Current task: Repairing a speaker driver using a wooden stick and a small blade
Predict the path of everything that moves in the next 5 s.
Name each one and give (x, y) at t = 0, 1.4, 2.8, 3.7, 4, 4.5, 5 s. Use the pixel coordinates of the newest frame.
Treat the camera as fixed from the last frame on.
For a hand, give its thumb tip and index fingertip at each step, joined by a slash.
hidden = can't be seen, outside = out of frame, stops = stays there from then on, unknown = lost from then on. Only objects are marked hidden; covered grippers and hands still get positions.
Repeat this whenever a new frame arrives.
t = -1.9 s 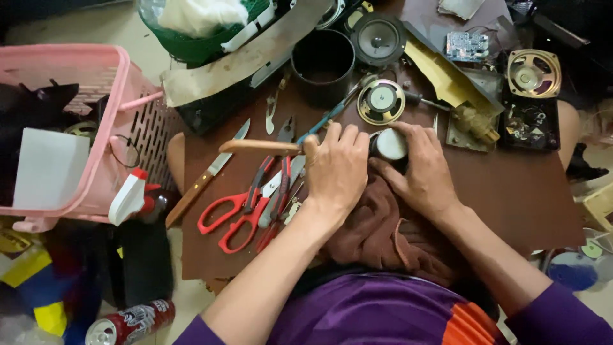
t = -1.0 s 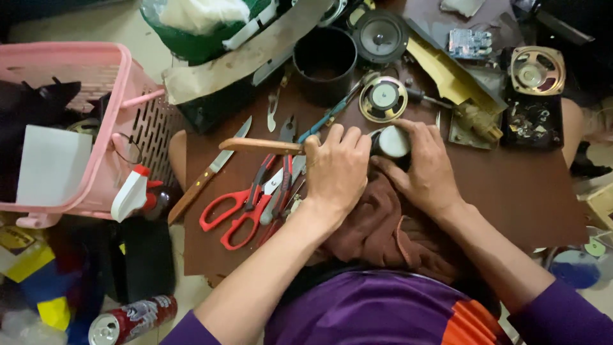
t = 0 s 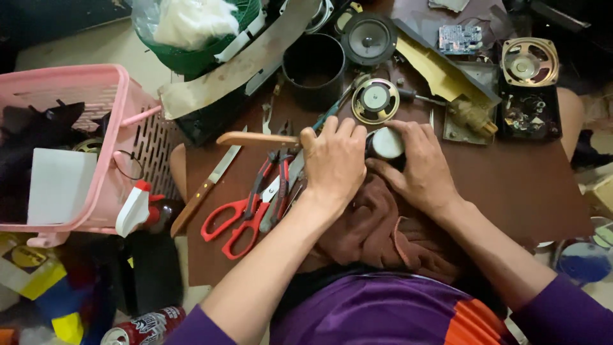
wooden-handled knife: (294, 141) (296, 143) (298, 150) (298, 209) (302, 226) (315, 221) (315, 221)
small broken blade piece: hidden hidden hidden (310, 169) (310, 169) (330, 161) (349, 153)
left hand: (351, 142)/(357, 141) (359, 147)/(359, 140) (355, 144)/(360, 140) (362, 196)/(363, 193) (362, 198)/(362, 192) (320, 183)/(316, 165) (351, 159)/(348, 152)
right hand: (369, 167)/(386, 123) (371, 166)/(387, 123) (371, 168)/(386, 125) (371, 163)/(390, 121) (373, 161)/(392, 121) (374, 162)/(391, 121) (376, 156)/(387, 116)

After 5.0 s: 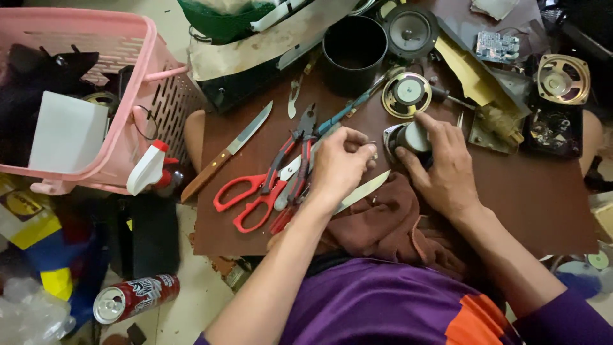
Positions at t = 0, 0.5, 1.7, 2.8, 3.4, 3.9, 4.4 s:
left hand: (372, 152)/(368, 145) (380, 144)/(384, 143) (377, 135)/(381, 136) (376, 136)/(383, 139) (375, 141)/(381, 141) (374, 141)/(379, 141) (374, 145)/(376, 144)
right hand: (398, 152)/(417, 112) (395, 153)/(412, 114) (394, 158)/(408, 119) stops

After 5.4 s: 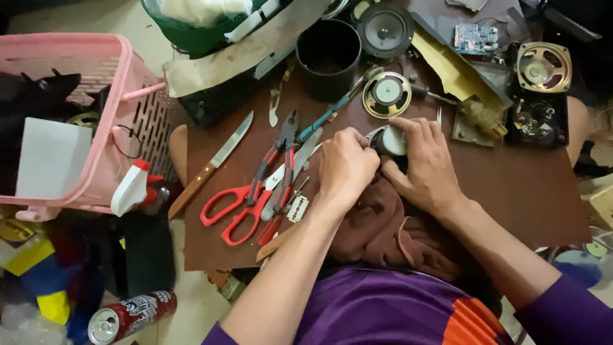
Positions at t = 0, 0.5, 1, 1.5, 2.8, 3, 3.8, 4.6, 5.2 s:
left hand: (364, 152)/(369, 151) (356, 136)/(360, 131) (359, 148)/(368, 137) (366, 151)/(365, 143) (364, 147)/(366, 147) (365, 147)/(366, 147) (365, 138)/(366, 139) (365, 148)/(364, 150) (364, 148)/(363, 147)

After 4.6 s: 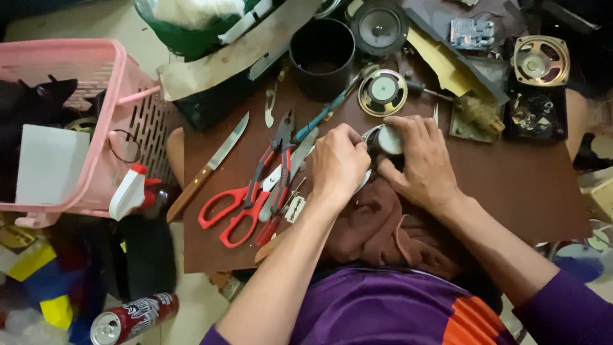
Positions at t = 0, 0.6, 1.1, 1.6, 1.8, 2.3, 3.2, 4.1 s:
left hand: (359, 147)/(359, 149) (359, 147)/(358, 146) (349, 149)/(348, 149) (353, 140)/(355, 137) (358, 143)/(357, 134) (358, 148)/(359, 137) (357, 144)/(358, 143) (360, 147)/(362, 144)
right hand: (384, 162)/(386, 118) (382, 162)/(386, 119) (381, 163)/(385, 121) (381, 154)/(401, 120) (375, 155)/(396, 122) (363, 163)/(378, 126) (361, 165)/(380, 138) (363, 168)/(382, 143)

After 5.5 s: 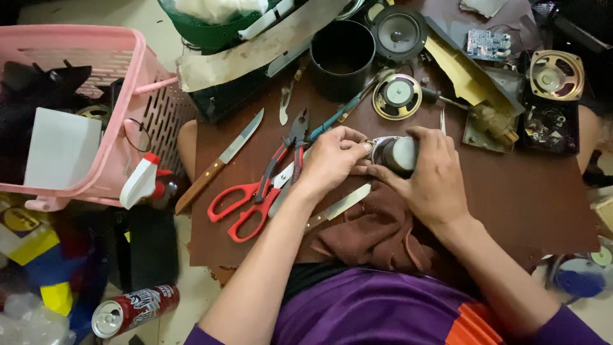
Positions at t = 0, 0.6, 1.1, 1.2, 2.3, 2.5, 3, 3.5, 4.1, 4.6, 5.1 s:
left hand: (368, 149)/(366, 142) (359, 149)/(357, 147) (361, 150)/(361, 148) (359, 145)/(358, 143) (366, 156)/(371, 148) (365, 154)/(369, 152) (368, 145)/(370, 146) (365, 153)/(364, 152) (369, 147)/(366, 143) (347, 140)/(344, 140) (352, 143)/(350, 142)
right hand: (372, 171)/(409, 129) (375, 167)/(402, 127) (377, 167)/(400, 128) (380, 167)/(402, 129) (379, 168)/(405, 131) (378, 171)/(403, 131) (377, 170)/(397, 132) (377, 173)/(396, 133) (377, 176)/(396, 136) (391, 166)/(412, 124) (380, 169)/(404, 124)

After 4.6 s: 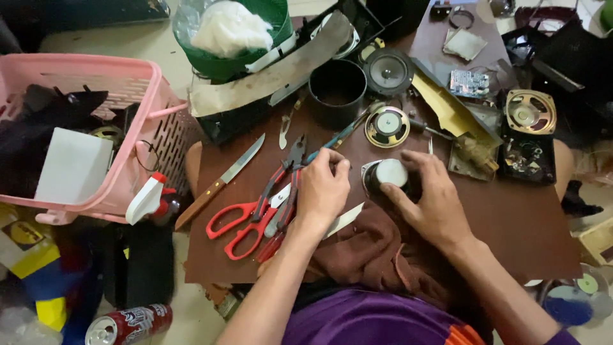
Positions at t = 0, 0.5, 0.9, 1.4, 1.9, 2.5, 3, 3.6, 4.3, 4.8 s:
left hand: (344, 165)/(342, 165) (349, 167)/(347, 166) (350, 164)/(348, 164) (351, 165)/(349, 166) (355, 166)/(356, 166) (359, 176)/(359, 175) (359, 176)/(359, 174) (359, 181)/(359, 181) (360, 182)/(360, 183) (359, 177)/(359, 177)

